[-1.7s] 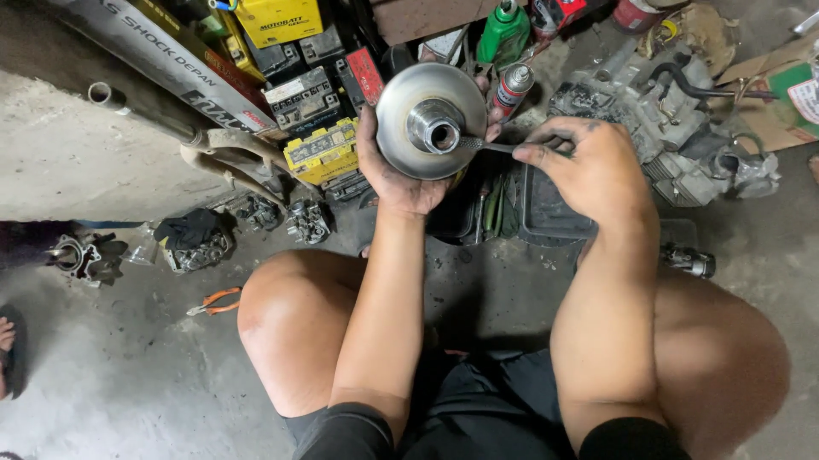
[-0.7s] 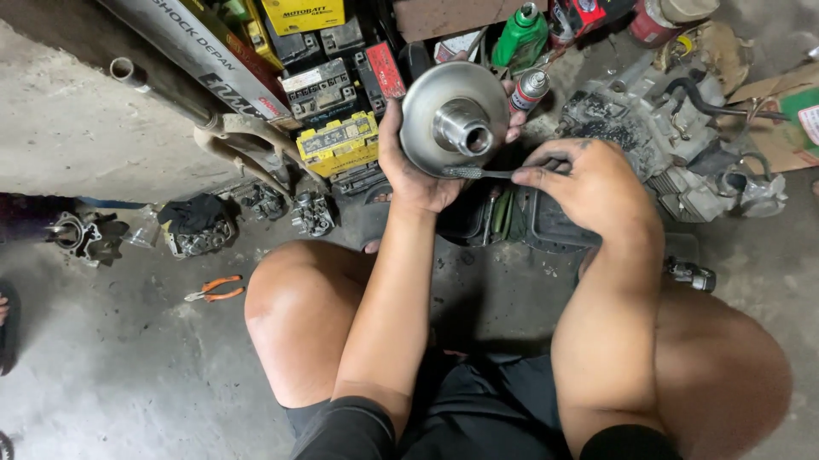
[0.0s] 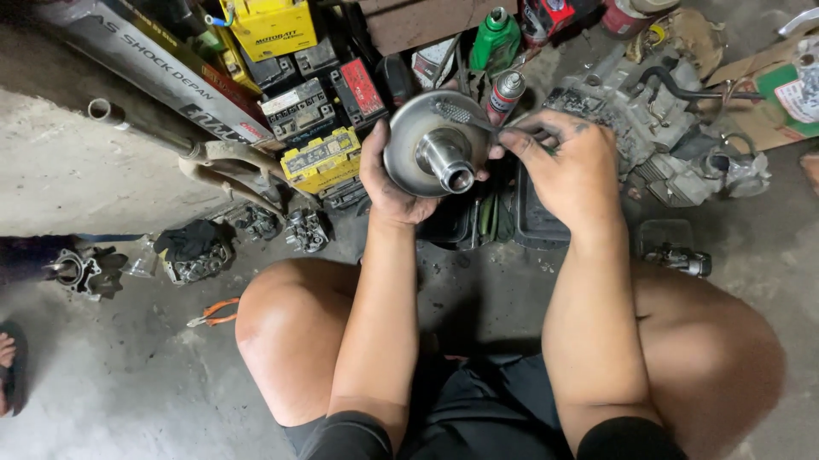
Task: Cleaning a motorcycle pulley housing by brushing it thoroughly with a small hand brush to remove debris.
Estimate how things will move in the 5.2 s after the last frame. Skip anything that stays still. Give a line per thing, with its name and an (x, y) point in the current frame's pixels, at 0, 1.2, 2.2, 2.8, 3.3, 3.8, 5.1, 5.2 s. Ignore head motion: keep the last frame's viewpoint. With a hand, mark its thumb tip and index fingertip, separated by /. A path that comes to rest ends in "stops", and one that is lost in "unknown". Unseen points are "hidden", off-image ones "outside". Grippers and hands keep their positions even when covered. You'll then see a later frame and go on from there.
round metal pulley with hollow shaft: (439, 146) (462, 160) (467, 164) (418, 136) (422, 133) (434, 135) (419, 133) (418, 133)
small gray toothbrush: (486, 126) (504, 127) (518, 128) (495, 162) (488, 155) (458, 177) (470, 186) (477, 176)
left hand: (376, 119)/(451, 84) (395, 105)/(461, 113) (444, 127)/(475, 112) (357, 115)/(422, 81) (361, 107)/(420, 80) (371, 114)/(417, 104) (359, 115)/(423, 72) (355, 116)/(420, 72)
right hand: (503, 132)/(510, 136) (521, 143)/(532, 140) (545, 143)/(549, 144) (514, 167)/(521, 168) (505, 157)/(514, 152) (470, 177)/(485, 170) (493, 191)/(503, 185) (501, 181)/(512, 172)

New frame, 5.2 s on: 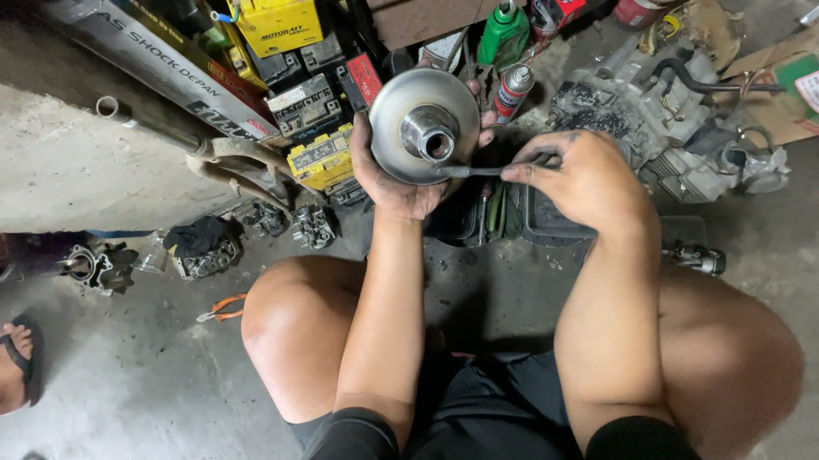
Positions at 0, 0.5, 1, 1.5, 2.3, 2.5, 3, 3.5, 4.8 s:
round metal pulley with hollow shaft: (426, 128) (426, 127) (420, 125) (422, 128) (425, 125) (427, 124) (422, 126) (411, 117) (463, 152)
small gray toothbrush: (486, 171) (520, 132) (501, 139) (512, 129) (497, 155) (472, 184) (479, 187) (463, 216) (506, 127)
left hand: (363, 111)/(429, 65) (358, 113)/(424, 62) (355, 116)/(417, 63) (357, 116)/(418, 64) (360, 114)/(420, 60) (364, 113)/(425, 63) (352, 115)/(411, 65) (335, 92)/(396, 75) (401, 125)/(453, 112)
right hand: (511, 176)/(523, 167) (545, 143)/(555, 139) (519, 149)/(534, 142) (527, 143)/(538, 140) (516, 163)/(525, 153) (491, 185)/(498, 177) (495, 190)/(504, 184) (479, 212)/(508, 203) (514, 138)/(528, 137)

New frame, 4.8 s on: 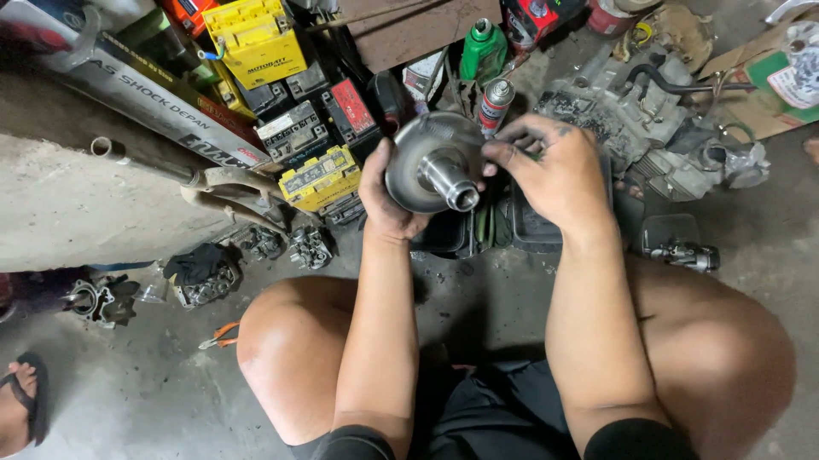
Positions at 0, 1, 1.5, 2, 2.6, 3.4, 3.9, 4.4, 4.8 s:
round metal pulley with hollow shaft: (438, 166) (453, 182) (448, 181) (442, 173) (440, 170) (433, 162) (441, 158) (431, 153) (411, 141)
small gray toothbrush: (473, 141) (478, 150) (484, 142) (485, 161) (511, 160) (500, 148) (484, 170) (474, 165) (469, 189)
left hand: (375, 145)/(425, 129) (397, 127)/(455, 138) (386, 121)/(450, 131) (392, 117)/(458, 127) (396, 134)/(451, 124) (384, 124)/(428, 128) (437, 132)/(437, 116) (424, 121)/(423, 112) (388, 119)/(406, 117)
right hand: (482, 151)/(496, 148) (494, 155)/(508, 153) (501, 153)/(515, 147) (505, 162)/(517, 160) (534, 161)/(552, 154) (523, 156)/(532, 153) (508, 175)/(518, 168) (493, 168)/(505, 166) (489, 189)/(499, 189)

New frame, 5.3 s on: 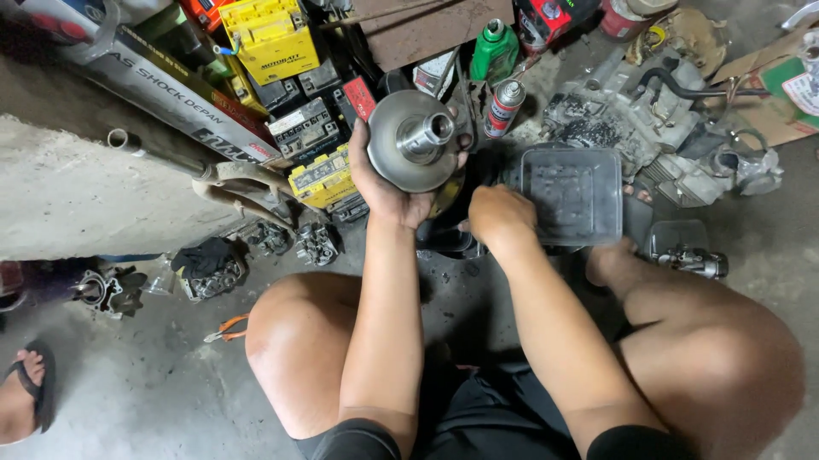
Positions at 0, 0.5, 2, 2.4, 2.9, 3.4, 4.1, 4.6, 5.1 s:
round metal pulley with hollow shaft: (415, 141) (408, 135) (413, 138) (438, 145) (430, 143) (421, 138) (415, 138) (405, 134) (401, 141)
small gray toothbrush: (459, 227) (485, 196) (505, 145) (495, 146) (499, 155) (502, 147) (492, 155) (463, 211) (456, 235)
left hand: (353, 113)/(413, 109) (342, 121)/(410, 99) (397, 129)/(406, 94) (434, 143)/(418, 92) (422, 147)/(402, 92) (412, 147)/(388, 90) (406, 140)/(383, 89) (375, 141)/(385, 87) (339, 130)/(381, 100)
right hand: (479, 214)/(486, 218) (505, 195)/(523, 199) (532, 153)/(536, 149) (519, 149)/(525, 149) (526, 159)/(531, 158) (529, 155)/(534, 155) (515, 159)/(525, 155) (479, 217)/(512, 208) (473, 219)/(483, 220)

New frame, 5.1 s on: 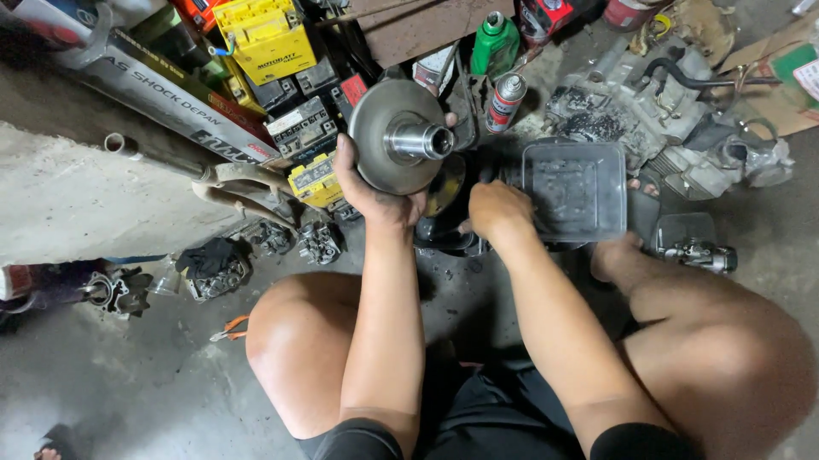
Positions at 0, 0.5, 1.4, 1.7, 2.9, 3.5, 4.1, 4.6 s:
round metal pulley with hollow shaft: (399, 138) (394, 135) (397, 131) (404, 133) (411, 144) (449, 165) (445, 165) (420, 152)
small gray toothbrush: (458, 231) (491, 196) (464, 168) (457, 174) (494, 149) (485, 148) (499, 131) (505, 158)
left hand: (335, 129)/(378, 96) (323, 131)/(385, 93) (343, 128)/(379, 100) (340, 123)/(381, 94) (347, 134)/(419, 89) (394, 137)/(447, 124) (385, 113)/(459, 114) (359, 118)/(428, 98)
right hand: (475, 216)/(485, 217) (518, 199)/(526, 190) (488, 179)/(491, 170) (480, 180)/(483, 171) (519, 160)/(536, 148) (513, 161)/(517, 147) (524, 144)/(533, 139) (530, 166)/(541, 160)

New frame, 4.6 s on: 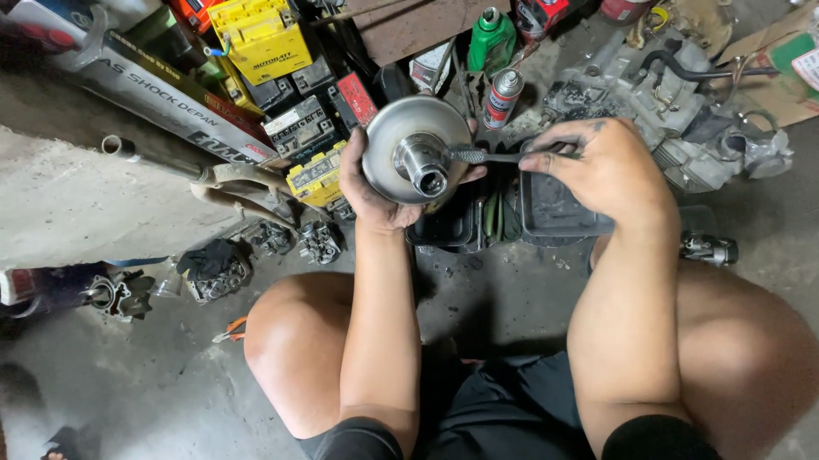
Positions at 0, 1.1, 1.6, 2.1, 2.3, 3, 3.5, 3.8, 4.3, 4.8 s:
round metal pulley with hollow shaft: (417, 152) (415, 142) (422, 142) (432, 145) (424, 143) (412, 141) (414, 143) (398, 137) (379, 133) (391, 137)
small gray toothbrush: (503, 157) (484, 168) (468, 183) (449, 178) (470, 193) (479, 175) (474, 197) (472, 202) (473, 194) (468, 221)
left hand: (355, 119)/(425, 98) (353, 118)/(422, 91) (361, 121)/(430, 101) (374, 128)/(421, 109) (361, 128)/(410, 107) (350, 134)/(420, 85) (353, 136)/(418, 86) (345, 143)/(386, 84) (330, 146)/(358, 88) (334, 146)/(379, 81)
right hand: (527, 165)/(539, 159) (503, 176)/(510, 167) (489, 186)/(495, 178) (479, 177)/(484, 166) (490, 191)/(495, 184) (500, 183)/(511, 172) (494, 201)/(500, 188) (491, 209)/(500, 197) (498, 206)/(505, 192) (484, 226)/(499, 214)

